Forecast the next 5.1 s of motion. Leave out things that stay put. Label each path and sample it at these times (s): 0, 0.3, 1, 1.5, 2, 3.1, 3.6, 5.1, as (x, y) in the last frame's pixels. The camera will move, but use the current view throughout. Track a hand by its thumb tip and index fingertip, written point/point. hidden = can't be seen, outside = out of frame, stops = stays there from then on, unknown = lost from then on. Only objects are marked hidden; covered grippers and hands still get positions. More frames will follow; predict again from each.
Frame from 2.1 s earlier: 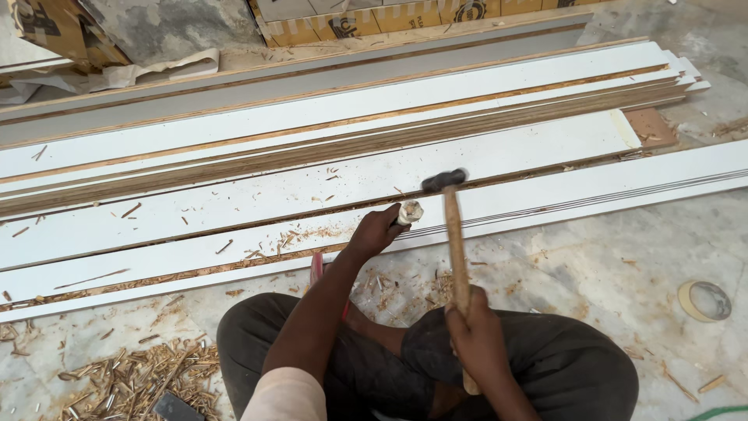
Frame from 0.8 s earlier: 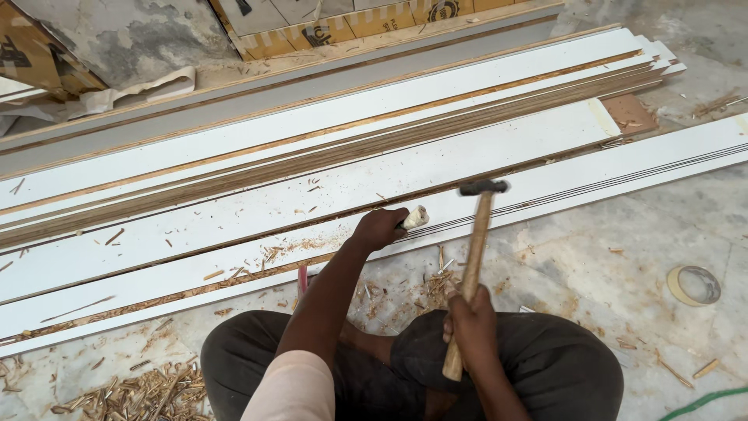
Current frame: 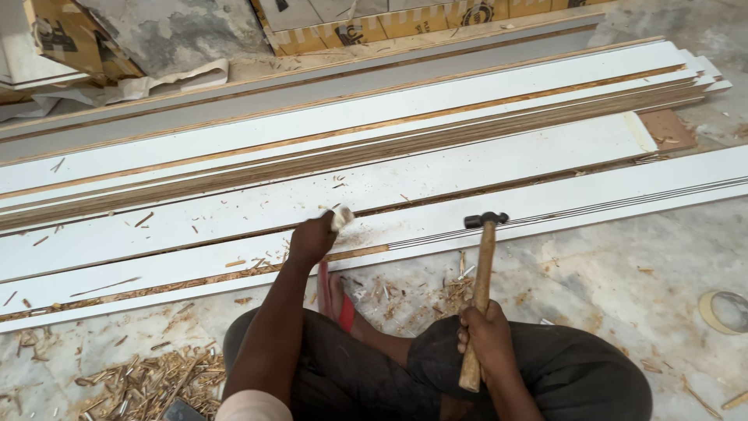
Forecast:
ball-peen hammer with wooden handle: (482, 292) (450, 302) (459, 299) (461, 298) (455, 297) (481, 277) (480, 273) (443, 297)
chisel with white-wrapped handle: (337, 221) (362, 211) (417, 222) (413, 227) (402, 227) (404, 221) (406, 223) (327, 211)
left hand: (340, 230)/(336, 218) (374, 219)/(369, 204) (416, 235)/(413, 219) (410, 237)/(410, 226) (398, 240)/(397, 226) (404, 235)/(400, 221) (403, 235)/(403, 221) (325, 222)/(321, 205)
right hand: (463, 310)/(467, 306) (439, 324)/(444, 322) (444, 316)/(449, 316) (448, 325)/(451, 315) (442, 320)/(445, 315) (463, 304)/(464, 295) (458, 307)/(461, 296) (432, 322)/(430, 326)

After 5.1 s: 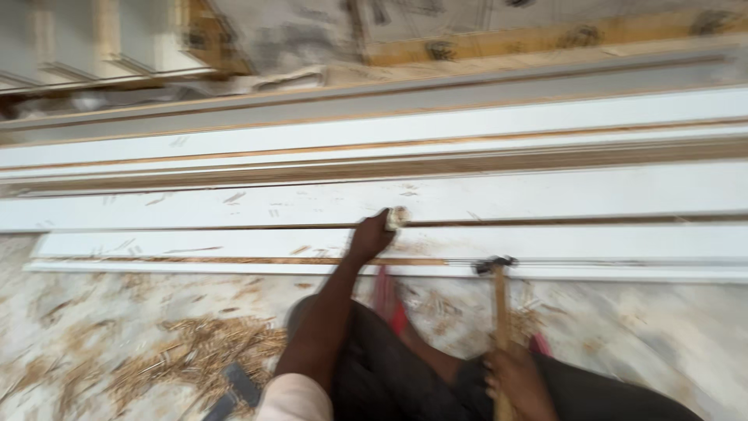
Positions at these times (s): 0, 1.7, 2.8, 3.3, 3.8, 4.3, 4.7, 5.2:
ball-peen hammer with wooden handle: (501, 327) (481, 258) (513, 344) (514, 343) (514, 343) (514, 342) (513, 343) (562, 321)
chisel with white-wrapped handle: (394, 221) (417, 226) (491, 239) (491, 241) (491, 242) (492, 241) (492, 241) (500, 240)
left hand: (390, 232)/(389, 215) (408, 227)/(399, 216) (497, 251)/(496, 228) (499, 252)/(488, 225) (500, 252)/(487, 223) (500, 253)/(488, 223) (500, 254)/(488, 223) (505, 253)/(499, 226)
right hand: (486, 351)/(483, 355) (444, 288)/(441, 293) (497, 354)/(494, 357) (497, 353)/(495, 355) (497, 353)/(495, 354) (497, 353)/(494, 354) (496, 352)/(494, 354) (531, 352)/(535, 352)

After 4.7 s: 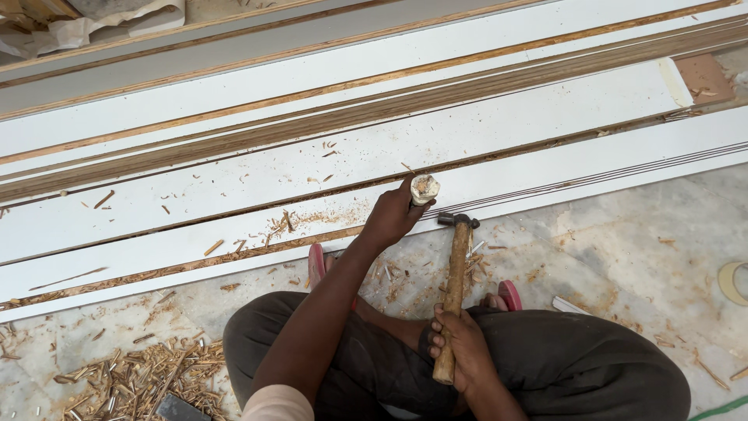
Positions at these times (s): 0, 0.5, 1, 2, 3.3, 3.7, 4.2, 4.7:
ball-peen hammer with wooden handle: (455, 295) (500, 271) (478, 279) (514, 271) (609, 255) (505, 288) (567, 276) (565, 269)
chisel with white-wrapped handle: (421, 193) (428, 191) (426, 189) (432, 185) (438, 194) (423, 203) (400, 188) (413, 193)
left hand: (431, 205)/(413, 173) (436, 205)/(425, 175) (438, 203)/(432, 178) (435, 202)/(430, 172) (431, 209)/(435, 185) (414, 214)/(420, 196) (402, 206)/(397, 186) (421, 207)/(415, 187)
right hand: (439, 309)/(437, 309) (474, 310)/(478, 306) (465, 327)/(478, 308) (508, 325)/(521, 310) (569, 310)/(570, 297) (494, 320)/(491, 315) (541, 298)/(536, 298) (537, 300)/(535, 295)

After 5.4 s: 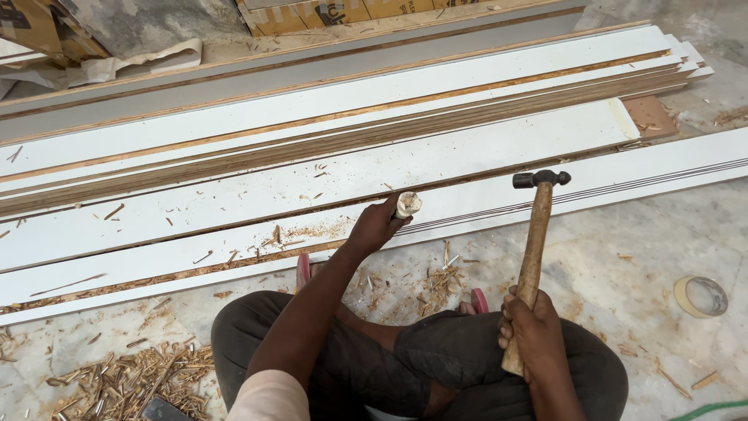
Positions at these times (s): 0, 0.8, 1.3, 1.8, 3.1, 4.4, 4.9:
ball-peen hammer with wooden handle: (532, 267) (537, 243) (513, 252) (501, 264) (484, 265) (488, 264) (450, 275)
chisel with white-wrapped handle: (404, 208) (403, 211) (407, 212) (423, 207) (416, 212) (404, 214) (380, 215)
left hand: (411, 220)/(404, 195) (410, 222)/(403, 197) (411, 224)/(407, 202) (420, 222)/(422, 199) (412, 226)/(415, 207) (404, 227)/(403, 209) (381, 230)/(379, 214)
right hand: (508, 297)/(510, 291) (486, 310)/(497, 305) (476, 308)/(483, 304) (470, 305)/(473, 300) (462, 302)/(464, 295) (463, 300)/(465, 295) (439, 314)/(440, 312)

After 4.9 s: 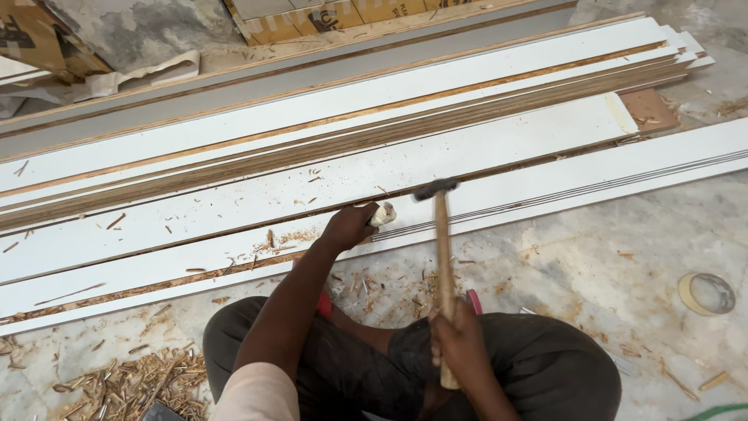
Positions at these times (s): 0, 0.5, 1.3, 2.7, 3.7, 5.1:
ball-peen hammer with wooden handle: (445, 276) (487, 265) (449, 284) (466, 273) (420, 302) (474, 283)
chisel with white-wrapped handle: (378, 218) (402, 214) (406, 211) (392, 219) (361, 240) (388, 232)
left hand: (379, 232)/(377, 216) (404, 228)/(399, 212) (407, 226)/(407, 207) (393, 232)/(390, 212) (356, 247)/(362, 233) (398, 235)/(394, 225)
right hand: (435, 316)/(436, 314) (461, 301)/(464, 298) (435, 318)/(439, 317) (451, 308)/(452, 296) (416, 335)/(418, 332) (465, 323)/(462, 308)

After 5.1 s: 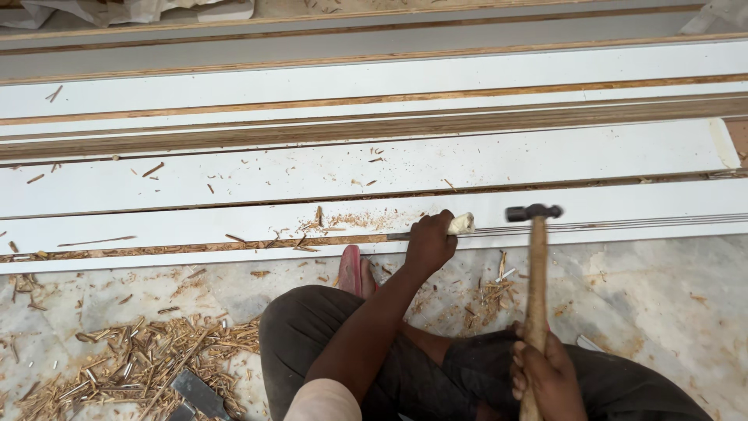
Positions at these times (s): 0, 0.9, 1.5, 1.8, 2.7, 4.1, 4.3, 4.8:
ball-peen hammer with wooden handle: (536, 306) (494, 309) (514, 304) (516, 305) (501, 307) stops
chisel with white-wrapped handle: (442, 230) (436, 229) (433, 229) (428, 228) (425, 227) (481, 206) stops
left hand: (452, 235)/(450, 224) (444, 236)/(442, 225) (439, 237)/(436, 225) (436, 236)/(434, 223) (430, 235)/(429, 219) (485, 220)/(483, 191) (485, 219)/(485, 194) (486, 219)/(486, 198)
right hand: (521, 347)/(517, 329) (485, 348)/(489, 338) (482, 354)/(484, 339) (499, 347)/(498, 335) (488, 345)/(490, 341) (487, 336)/(486, 333) stops

